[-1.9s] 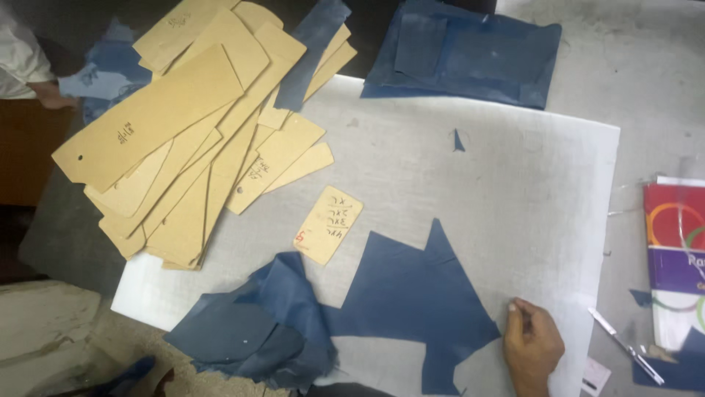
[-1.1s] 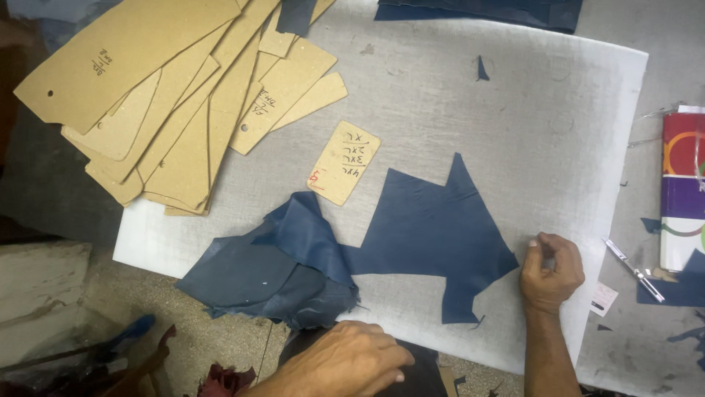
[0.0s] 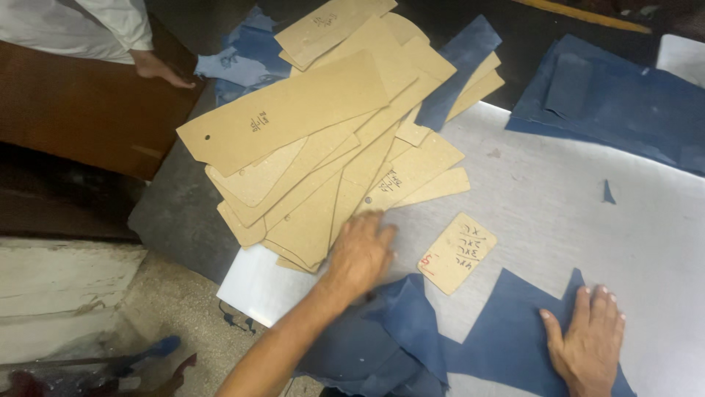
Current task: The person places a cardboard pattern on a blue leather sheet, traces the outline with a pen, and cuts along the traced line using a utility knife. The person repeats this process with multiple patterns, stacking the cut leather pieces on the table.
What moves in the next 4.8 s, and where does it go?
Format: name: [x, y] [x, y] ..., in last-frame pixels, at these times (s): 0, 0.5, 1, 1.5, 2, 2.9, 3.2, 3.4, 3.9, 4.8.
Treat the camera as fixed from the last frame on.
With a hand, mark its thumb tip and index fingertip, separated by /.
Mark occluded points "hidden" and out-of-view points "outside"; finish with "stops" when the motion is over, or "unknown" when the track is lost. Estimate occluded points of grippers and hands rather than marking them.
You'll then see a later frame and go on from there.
wide rectangular cardboard pattern with a hole: [410, 174] [410, 174] [408, 174] [527, 378] [542, 369] [543, 362] [537, 362] [535, 368] [535, 366] [549, 346]
left hand: [394, 253]/[394, 225] [309, 194]/[331, 168] [363, 211]/[367, 202] [472, 373]/[483, 355] [452, 357]/[461, 333] [444, 346]/[454, 340] [447, 372]/[453, 357] [449, 367]/[453, 355] [450, 365]/[454, 347] [466, 293]/[482, 285]
right hand: [544, 311]/[586, 288] [545, 315]/[587, 293] [582, 322]/[621, 299] outside/[588, 394] [598, 384]/[607, 353] [627, 386]/[613, 372] [602, 396]/[595, 384] outside/[600, 396] outside/[594, 394] outside

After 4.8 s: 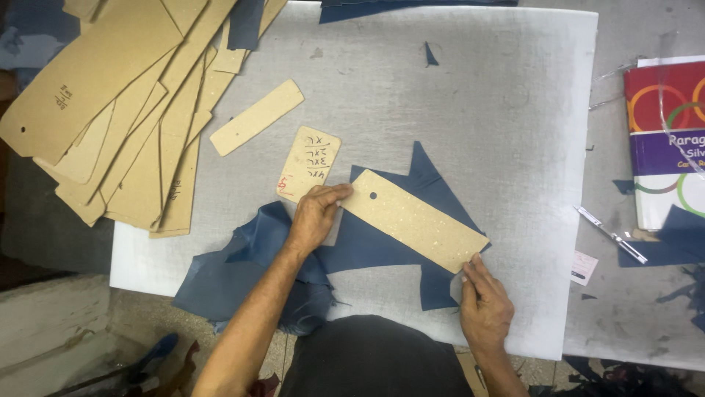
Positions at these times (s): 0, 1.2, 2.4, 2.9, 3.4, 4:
wide rectangular cardboard pattern with a hole: [415, 221] [409, 222] [411, 208] [347, 105] stops
stack of large cardboard patterns: [116, 105] [116, 105] [116, 105] [105, 92] [79, 67] [80, 51]
left hand: [339, 201]/[352, 188] [345, 199]/[352, 192] [382, 212]/[381, 174] [216, 147]/[185, 110] [115, 135]/[132, 124] [81, 135]/[100, 121]
right hand: [466, 277]/[467, 264] [451, 292]/[455, 274] [484, 251]/[496, 253] unknown

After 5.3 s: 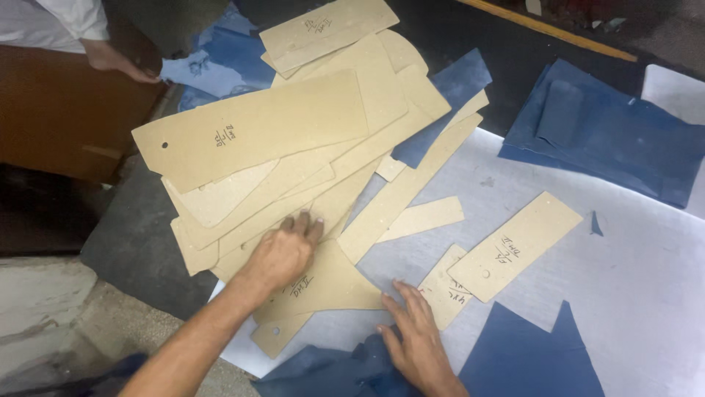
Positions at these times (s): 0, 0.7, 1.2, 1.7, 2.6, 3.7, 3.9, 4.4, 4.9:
white and silver pen: hidden hidden hidden outside outside outside outside outside [560, 393]
short labelled cardboard pattern: hidden hidden hidden hidden hidden outside outside outside [530, 313]
small blue leather strip: hidden hidden hidden hidden hidden outside outside outside [557, 312]
left hand: [308, 242]/[315, 217] [434, 306]/[419, 261] [430, 304]/[418, 261] [423, 303]/[417, 265] [452, 392]/[458, 363] [430, 377]/[437, 355] [436, 380]/[443, 358] [449, 385]/[455, 362] outside/[460, 374]
right hand: [382, 330]/[388, 298] [440, 336]/[452, 317] [499, 349]/[527, 328] [578, 375]/[610, 357] outside outside outside outside [559, 318]/[564, 303]

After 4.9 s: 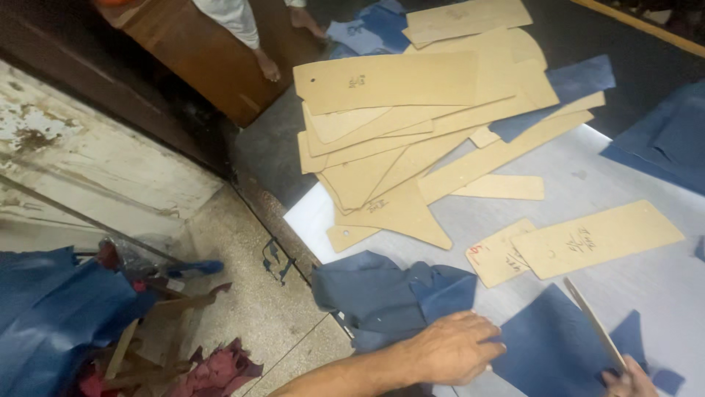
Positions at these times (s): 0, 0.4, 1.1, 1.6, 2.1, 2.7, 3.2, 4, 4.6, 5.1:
dark worn cardboard strip with a hole: hidden hidden hidden hidden hidden hidden hidden [478, 249] [527, 314] outside
white and silver pen: outside [447, 270] [411, 237] [398, 220] [394, 214] [458, 222] [427, 167] hidden hidden hidden
curved tapering cardboard pattern: [399, 214] [399, 214] [399, 214] [398, 208] [419, 189] [488, 198] stops
stack of large cardboard patterns: [408, 108] [408, 108] [401, 90] [406, 67] [421, 101] [406, 58] [397, 41] [417, 96] [425, 101] [430, 96]
short labelled cardboard pattern: [595, 322] [488, 235] stops
small blue leather strip: [630, 336] [531, 258] stops
left hand: [484, 363]/[496, 344] [335, 192]/[324, 172] [308, 136]/[309, 132] [314, 100]/[311, 92] [327, 172]/[317, 161] [354, 80]/[342, 60] [333, 83]/[324, 56] [320, 186]/[308, 166] [338, 165]/[320, 150] [331, 148]/[317, 131]
right hand: [631, 351]/[643, 338] [455, 266]/[456, 247] [418, 247]/[413, 226] [376, 241]/[377, 202] [394, 219]/[379, 199] [472, 231]/[466, 206] [418, 170]/[415, 157] [523, 294]/[519, 285] [560, 367]/[561, 359] outside

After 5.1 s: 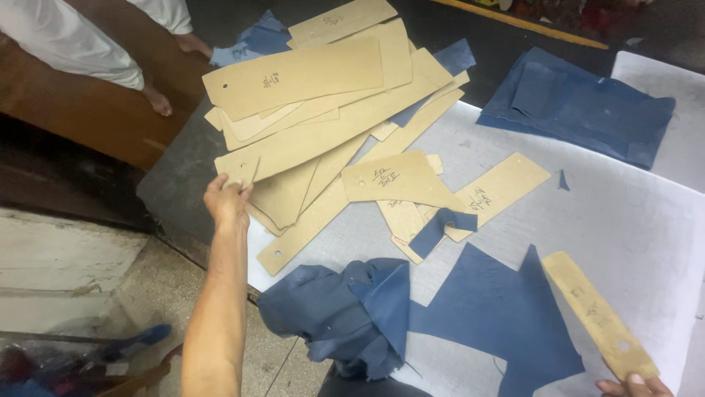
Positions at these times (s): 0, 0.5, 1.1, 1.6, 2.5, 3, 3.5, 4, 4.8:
small pale cardboard strip: [434, 164] [434, 164] [414, 172] [462, 108] [476, 382] [482, 335] [477, 334] [480, 334] [470, 337]
dark worn cardboard strip with a hole: [599, 316] [622, 323] [625, 300] stops
white and silver pen: hidden hidden outside hidden hidden outside outside [518, 345] [522, 343]
stack of large cardboard patterns: [319, 105] [319, 104] [301, 150] stops
left hand: [241, 173]/[223, 161] [267, 188]/[248, 172] [435, 158]/[438, 144] [439, 73]/[440, 68] [421, 360]/[422, 345] [455, 367]/[453, 338] outside/[450, 342] outside/[475, 343] outside/[471, 345]
right hand: [620, 360]/[615, 349] [650, 370]/[642, 353] outside [619, 377]/[624, 372] outside/[542, 392] [529, 384]/[536, 369] [526, 395]/[536, 373] [502, 344]/[491, 324] [507, 350]/[494, 321]

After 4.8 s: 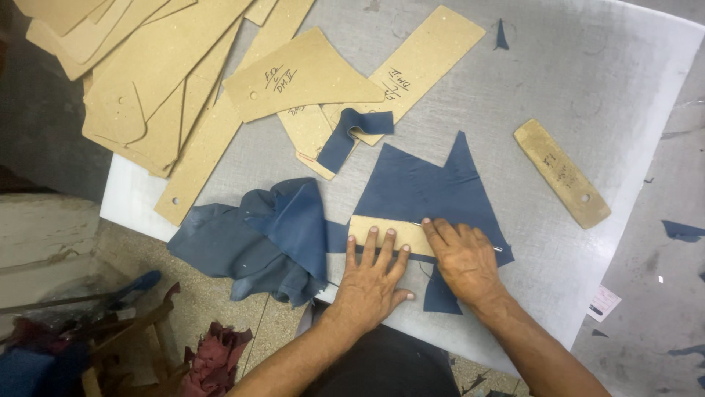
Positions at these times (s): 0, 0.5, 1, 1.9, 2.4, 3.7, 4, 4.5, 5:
small pale cardboard strip: [408, 238] [412, 239] [403, 240] [399, 239] [403, 237] [417, 244] [414, 243] [411, 244] [332, 151]
white and silver pen: [456, 236] [474, 237] [476, 233] [519, 253] [473, 265] [405, 266] [401, 265] [525, 285] [371, 247]
left hand: [414, 296]/[406, 247] [419, 300]/[415, 247] [413, 300]/[410, 248] [437, 300]/[431, 252] [439, 282]/[453, 241] [384, 245]/[414, 235] [382, 241]/[408, 234] [373, 240]/[404, 231] [349, 221]/[351, 207]
right hand: [442, 245]/[428, 219] [462, 243]/[446, 222] [457, 239]/[446, 220] [500, 254]/[483, 231] [468, 264]/[476, 246] [391, 268]/[374, 253] [385, 271]/[370, 255] [521, 297]/[496, 269] [366, 258]/[374, 238]

